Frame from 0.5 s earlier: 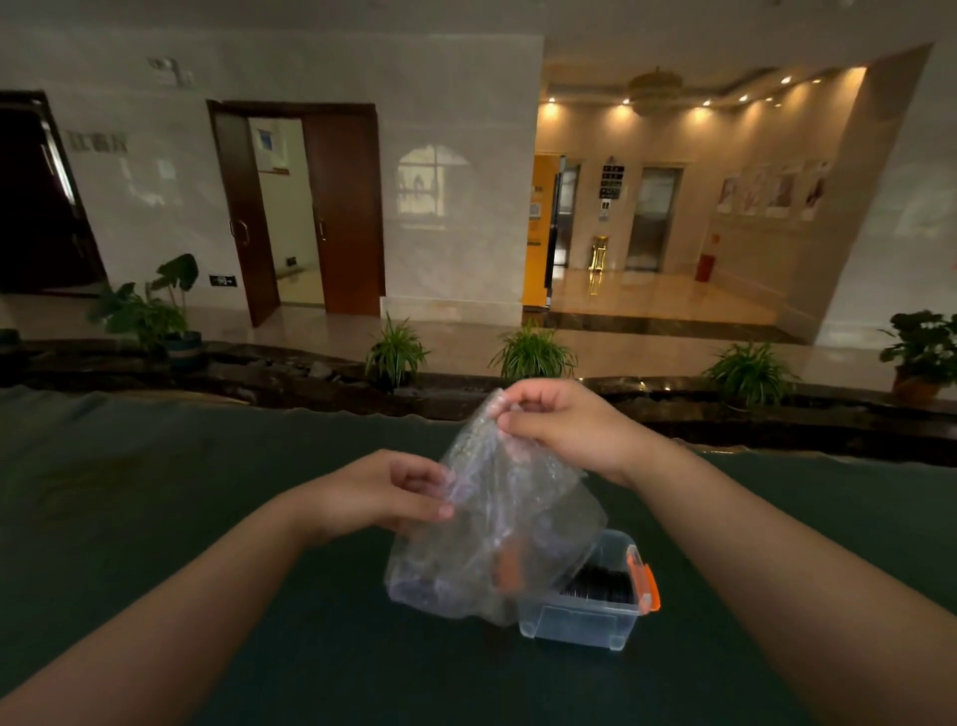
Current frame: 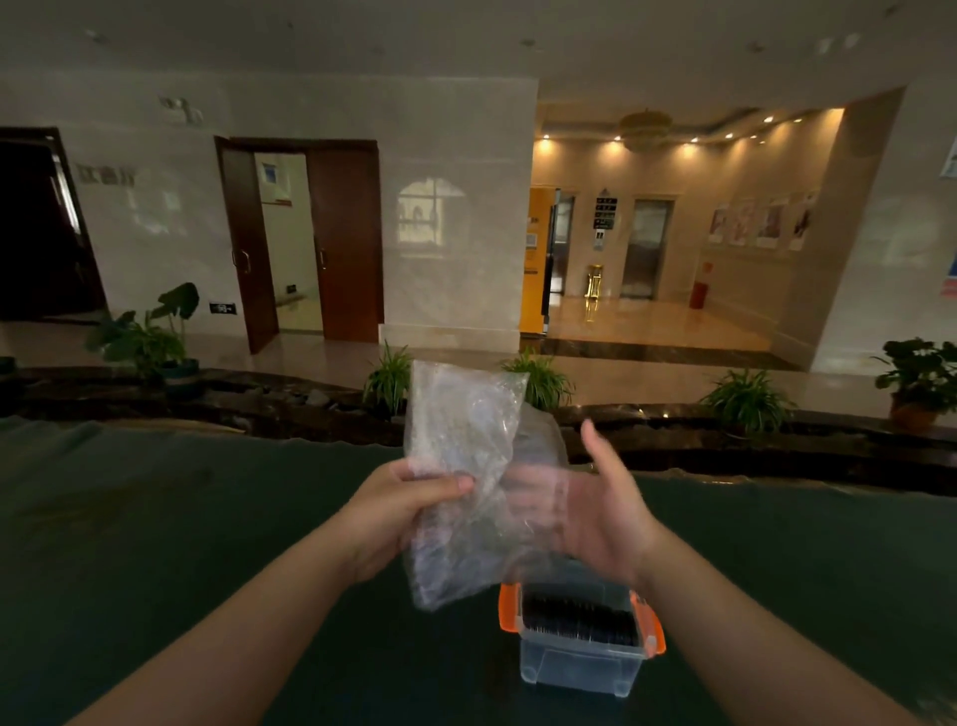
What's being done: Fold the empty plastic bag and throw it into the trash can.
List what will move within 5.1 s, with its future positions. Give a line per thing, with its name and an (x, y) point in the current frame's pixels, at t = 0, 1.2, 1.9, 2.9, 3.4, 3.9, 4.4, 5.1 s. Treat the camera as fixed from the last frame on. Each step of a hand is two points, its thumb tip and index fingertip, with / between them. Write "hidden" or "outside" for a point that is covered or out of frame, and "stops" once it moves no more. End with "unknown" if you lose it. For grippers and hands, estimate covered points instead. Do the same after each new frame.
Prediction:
clear plastic bag: (471, 482) (486, 493) (476, 434) (493, 340) (490, 364) (584, 449) outside outside
left hand: (473, 491)/(476, 477) (437, 454)/(447, 469) (464, 427)/(448, 371) (506, 368)/(499, 327) (466, 355)/(464, 328) (543, 428)/(567, 429) outside/(943, 694) outside
right hand: (572, 425)/(501, 479) (533, 476)/(509, 477) (504, 431)/(495, 413) (503, 339)/(491, 359) (504, 353)/(490, 336) (626, 446)/(596, 436) outside outside

